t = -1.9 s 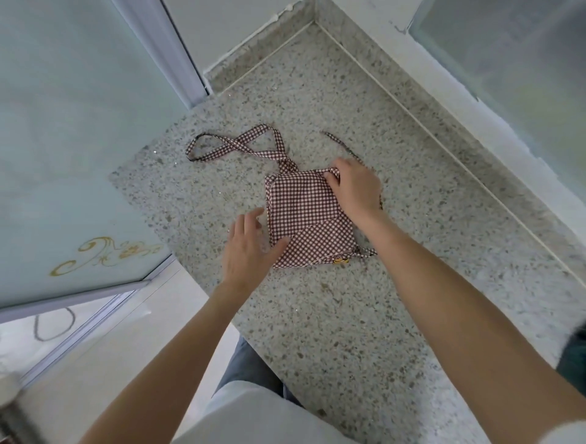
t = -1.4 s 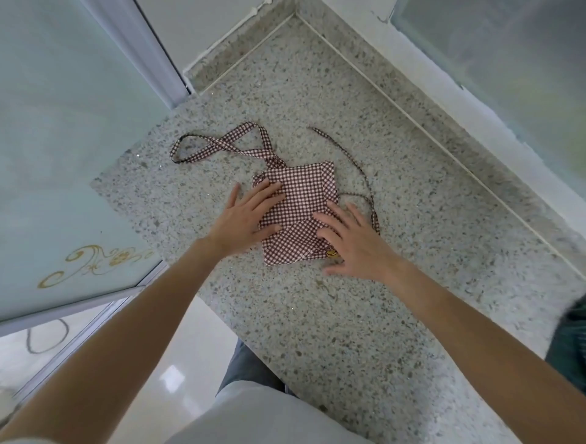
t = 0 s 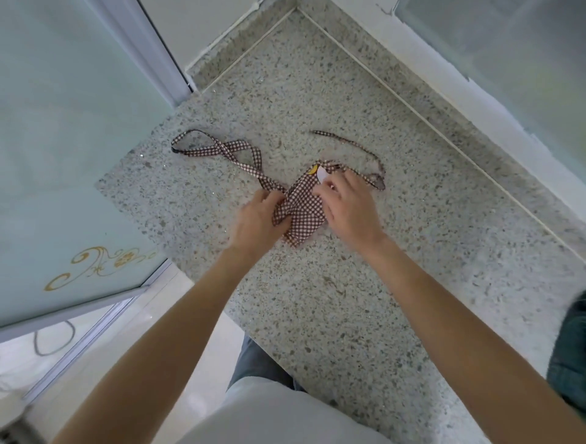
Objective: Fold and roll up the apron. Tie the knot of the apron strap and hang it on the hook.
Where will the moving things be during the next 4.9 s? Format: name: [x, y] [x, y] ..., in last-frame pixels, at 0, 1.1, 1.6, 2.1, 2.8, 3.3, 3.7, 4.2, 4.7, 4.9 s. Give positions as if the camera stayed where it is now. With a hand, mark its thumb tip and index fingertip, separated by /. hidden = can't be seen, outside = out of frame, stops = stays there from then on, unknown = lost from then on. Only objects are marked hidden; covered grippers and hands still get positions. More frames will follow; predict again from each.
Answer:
red-and-white checkered apron: [302, 203] [311, 215] [315, 201] [316, 200] [314, 238] [314, 243] [313, 242] [316, 226] [313, 210] [314, 246]
left hand: [290, 214]/[283, 193] [300, 250]/[300, 223] [301, 189]/[285, 196] [313, 208]/[306, 185] [315, 242]/[305, 204] [311, 248]/[317, 226] [308, 243]/[310, 224] [310, 223]/[304, 206] [298, 212]/[300, 191] [299, 244]/[318, 219]
right hand: [324, 194]/[320, 188] [332, 217]/[335, 225] [330, 192]/[341, 203] [331, 191]/[335, 183] [327, 237]/[331, 225] [326, 242]/[331, 230] [329, 213]/[328, 200] [343, 227]/[356, 227] [321, 263]/[319, 268] [324, 260]/[320, 256]

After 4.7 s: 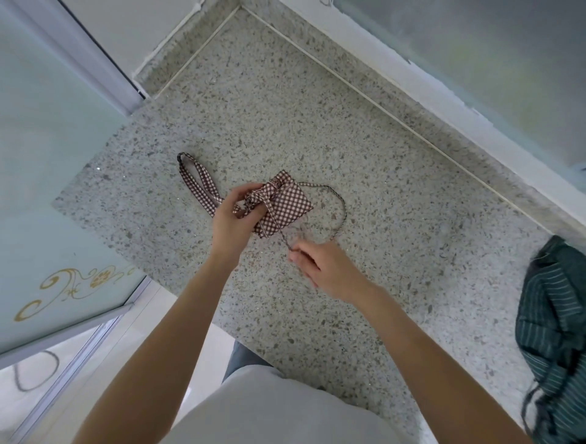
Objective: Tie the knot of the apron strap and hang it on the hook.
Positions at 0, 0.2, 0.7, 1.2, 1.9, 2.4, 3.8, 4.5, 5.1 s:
red-and-white checkered apron: [277, 203] [282, 238] [268, 268] [269, 267] [269, 250] [267, 220] [258, 244] [254, 240] [249, 238]
left hand: [263, 207]/[262, 186] [267, 238]/[280, 211] [258, 266]/[278, 248] [257, 262]/[277, 244] [255, 253]/[264, 230] [254, 225]/[253, 204] [254, 196]/[249, 202] [239, 214]/[259, 216] [249, 213]/[253, 215]
right hand: [291, 254]/[291, 259] [296, 251]/[292, 248] [319, 201]/[304, 194] [300, 231]/[301, 223] [298, 218]/[295, 207] [298, 249]/[296, 249] [271, 206]/[273, 206] [260, 208]/[267, 218] [256, 212]/[254, 205]

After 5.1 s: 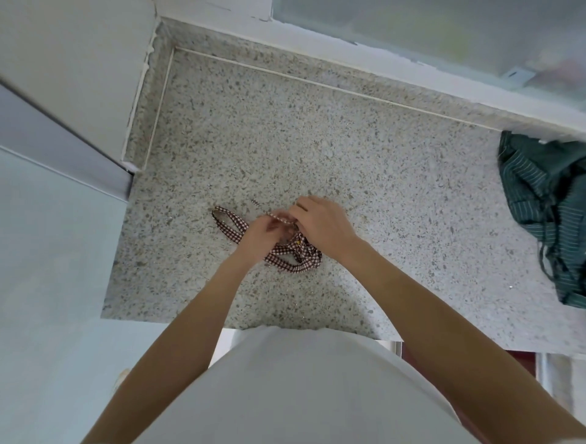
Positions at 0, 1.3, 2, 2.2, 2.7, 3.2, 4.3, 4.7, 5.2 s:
red-and-white checkered apron: [300, 248] [295, 233] [292, 242] [292, 237] [291, 235] [285, 237] [279, 236] [278, 226] [281, 227]
left hand: [285, 229]/[294, 228] [264, 205]/[250, 215] [292, 186]/[292, 177] [269, 200]/[276, 179] [283, 219]/[284, 214] [278, 216]/[280, 222] [273, 218]/[275, 229] [259, 216]/[262, 213] [253, 207]/[246, 199]
right hand: [296, 224]/[293, 219] [304, 206]/[294, 205] [277, 209]/[288, 221] [281, 210]/[274, 207] [283, 214]/[289, 200] [284, 220]/[282, 219] [280, 222]/[281, 224] [289, 228]/[293, 232] [301, 224]/[300, 222]

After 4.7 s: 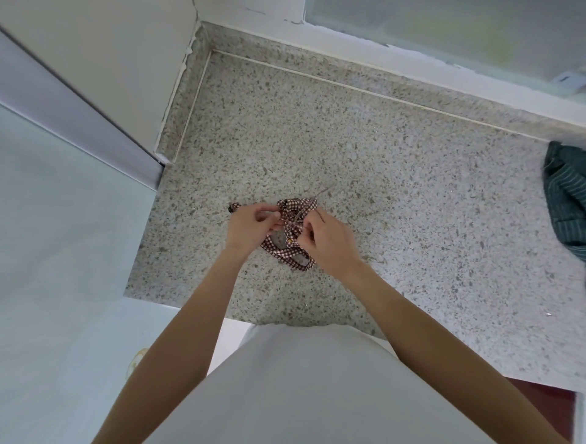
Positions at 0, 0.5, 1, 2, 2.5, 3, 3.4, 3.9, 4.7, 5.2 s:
red-and-white checkered apron: [294, 224] [297, 225] [303, 222] outside outside outside outside outside outside outside
left hand: [277, 213]/[280, 211] [271, 204]/[265, 196] [274, 262]/[271, 253] outside outside unknown
right hand: [305, 227]/[309, 232] [317, 224]/[317, 223] [314, 251]/[300, 219] outside outside unknown

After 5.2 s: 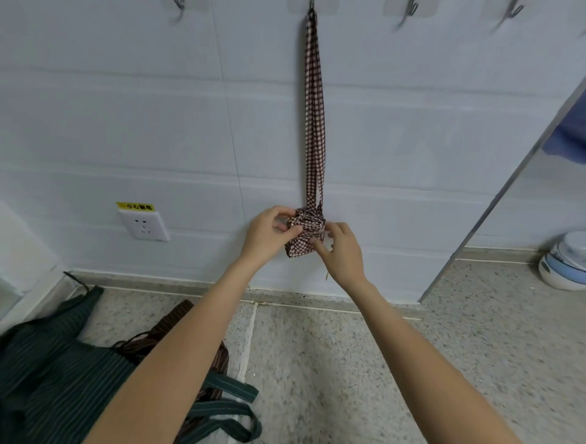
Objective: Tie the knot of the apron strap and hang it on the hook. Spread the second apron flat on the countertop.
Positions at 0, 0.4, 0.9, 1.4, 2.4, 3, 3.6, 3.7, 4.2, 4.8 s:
red-and-white checkered apron: [306, 231] [293, 237] [293, 237] [293, 237] [293, 237] [293, 237] [293, 237] [293, 237] hidden hidden
green striped apron: [73, 389] [73, 389] [73, 389] [50, 427] outside outside outside outside hidden hidden
left hand: [301, 228]/[295, 215] [254, 262]/[255, 250] outside [78, 416]/[43, 379] outside [28, 438]/[11, 425] outside outside unknown
right hand: [311, 237]/[319, 227] [297, 282]/[290, 272] outside/[142, 430] [93, 387]/[94, 361] [106, 437]/[116, 380] [112, 390]/[81, 361] [110, 441]/[111, 428] outside unknown

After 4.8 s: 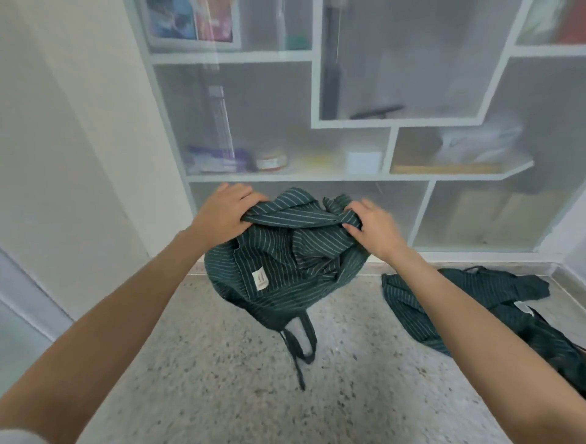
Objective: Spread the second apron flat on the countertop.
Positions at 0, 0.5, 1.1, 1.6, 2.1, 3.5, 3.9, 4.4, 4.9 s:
green striped apron: [284, 252] [264, 283] [276, 386] [286, 381] [279, 380] [273, 402] [262, 377] [263, 357] [274, 350]
left hand: [251, 219]/[263, 199] [232, 292]/[229, 278] outside [269, 388]/[279, 361] [287, 352]/[286, 344] [257, 353]/[252, 342] [239, 288]/[234, 292] [242, 269]/[245, 263] [257, 306]/[250, 282]
right hand: [344, 224]/[347, 209] [336, 281]/[336, 268] outside/[312, 429] [320, 431]/[345, 397] [338, 359]/[337, 332] [328, 342]/[319, 314] [312, 316]/[319, 319] [306, 312]/[311, 300] [337, 274]/[337, 276]

